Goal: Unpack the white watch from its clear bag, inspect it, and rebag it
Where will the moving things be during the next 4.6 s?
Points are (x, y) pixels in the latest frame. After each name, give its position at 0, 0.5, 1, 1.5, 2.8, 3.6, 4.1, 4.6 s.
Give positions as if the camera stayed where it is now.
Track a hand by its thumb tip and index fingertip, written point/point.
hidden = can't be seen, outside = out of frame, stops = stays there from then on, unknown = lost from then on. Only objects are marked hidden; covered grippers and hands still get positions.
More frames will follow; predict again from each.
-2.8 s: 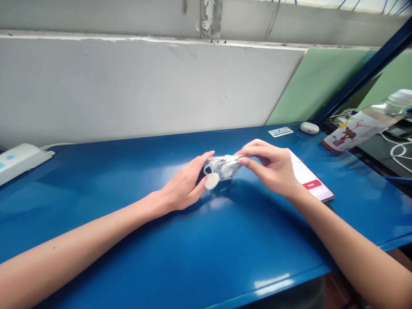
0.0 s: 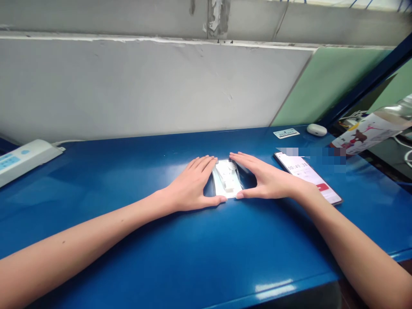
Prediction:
clear plastic bag with white label and round tag: (227, 179) (227, 179) (223, 173) (224, 177) (226, 174) (226, 174) (225, 167) (226, 173)
left hand: (225, 201)/(218, 161) (225, 200)/(219, 160) (218, 181)/(216, 162) (219, 192)/(221, 164) (217, 195)/(217, 163) (216, 191)/(218, 164) (211, 177)/(216, 171) (214, 188)/(216, 161)
right hand: (239, 197)/(229, 156) (238, 198)/(230, 155) (239, 172)/(235, 156) (243, 192)/(231, 160) (245, 185)/(236, 157) (249, 191)/(238, 156) (244, 168)/(237, 165) (241, 165)/(235, 159)

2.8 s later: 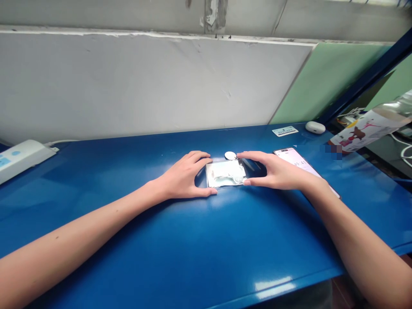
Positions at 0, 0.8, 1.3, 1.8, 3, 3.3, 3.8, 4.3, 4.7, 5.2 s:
clear plastic bag with white label and round tag: (226, 173) (226, 173) (225, 166) (226, 172) (222, 172) (222, 173) (223, 173) (220, 172) (217, 168) (216, 169)
left hand: (217, 194)/(216, 163) (215, 191)/(217, 164) (211, 177)/(216, 170) (214, 188)/(215, 160) (215, 189)/(217, 160) (216, 188)/(216, 161) (214, 188)/(216, 164) (211, 186)/(215, 164) (207, 179)/(210, 160) (213, 182)/(213, 154)
right hand: (245, 184)/(236, 156) (249, 191)/(238, 155) (245, 167)/(237, 164) (241, 164)/(235, 159) (233, 178)/(229, 160) (238, 169)/(228, 160) (241, 168)/(225, 161) (244, 167)/(225, 162) (243, 166)/(235, 165) (238, 174)/(230, 162)

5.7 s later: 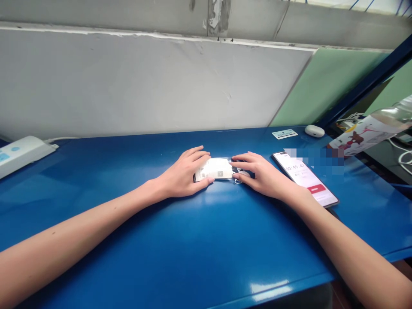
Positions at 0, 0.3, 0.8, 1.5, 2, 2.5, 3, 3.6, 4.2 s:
white wristwatch: hidden hidden hidden (237, 169) (236, 169) (240, 168) (239, 167) (250, 152) (222, 164)
clear plastic bag with white label and round tag: (215, 169) (215, 170) (215, 171) (215, 171) (215, 171) (215, 171) (215, 172) (216, 174) (223, 165)
left hand: (212, 181)/(214, 160) (212, 181)/(215, 160) (212, 183)/(213, 162) (213, 184)/(213, 162) (212, 185)/(214, 163) (212, 184)/(214, 164) (212, 186)/(214, 164) (214, 189)/(212, 159) (218, 175)/(222, 166)
right hand: (235, 175)/(228, 167) (234, 175)/(228, 166) (235, 173)/(230, 168) (242, 176)/(237, 162) (235, 175)/(230, 168) (244, 175)/(241, 164) (240, 173)/(233, 166) (253, 157)/(251, 130) (231, 169)/(218, 159)

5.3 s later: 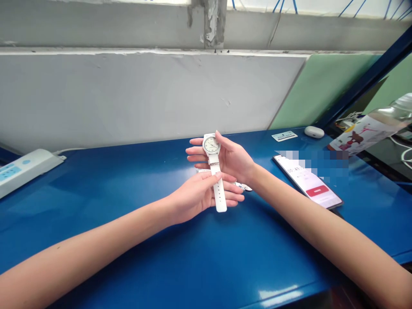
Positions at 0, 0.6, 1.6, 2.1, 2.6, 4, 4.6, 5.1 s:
white wristwatch: (213, 154) (216, 151) (215, 148) (214, 148) (214, 148) (218, 147) stops
left hand: (224, 173)/(236, 181) (225, 170)/(237, 181) (224, 165)/(236, 180) (225, 166)/(237, 179) (224, 167)/(235, 178) (222, 164)/(232, 169) (224, 172)/(235, 170) (225, 171)/(239, 170)
right hand: (214, 132)/(193, 143) (215, 132)/(196, 140) (212, 127)/(195, 137) (217, 126)/(194, 138) (215, 132)/(195, 139) (215, 128)/(203, 136) (219, 123)/(198, 140) (217, 127)/(198, 141)

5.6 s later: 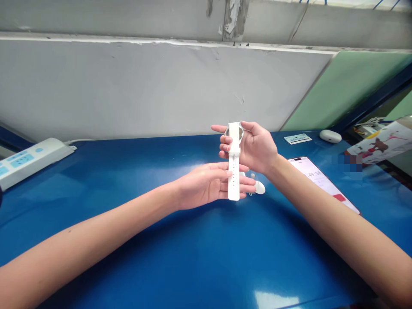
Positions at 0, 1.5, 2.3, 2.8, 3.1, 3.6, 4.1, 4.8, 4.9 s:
white wristwatch: (234, 146) (224, 151) (225, 147) (234, 162) (234, 167) (246, 160) (252, 166) (244, 172) (244, 172)
clear plastic bag with white label and round tag: (245, 176) (245, 176) (245, 176) (245, 176) (245, 176) (227, 180) (224, 177) stops
left hand: (237, 174)/(251, 172) (239, 162)/(245, 171) (232, 160)/(238, 170) (222, 168)/(227, 158) (226, 174)/(229, 160) (227, 193)/(226, 173) (223, 186)/(223, 169) (225, 186)/(230, 166) (226, 186)/(230, 166)
right hand: (239, 122)/(216, 126) (222, 142)/(207, 140) (229, 124)/(211, 136) (241, 172)/(234, 155) (245, 172)/(234, 165) (257, 162)/(247, 159) (260, 172)/(255, 166) (247, 178)/(237, 170) (249, 177)/(239, 169)

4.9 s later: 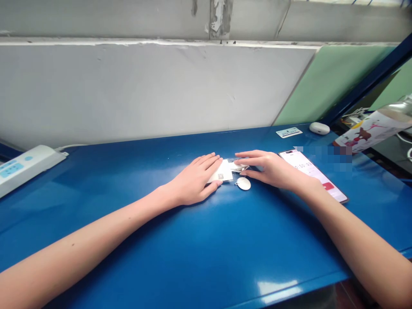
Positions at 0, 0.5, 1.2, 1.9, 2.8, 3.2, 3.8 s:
right hand: (243, 172)/(234, 165) (236, 173)/(229, 171) (238, 172)/(235, 167) (236, 182)/(230, 171) (233, 177)/(228, 171) (235, 178)/(224, 174) (233, 181)/(222, 177)

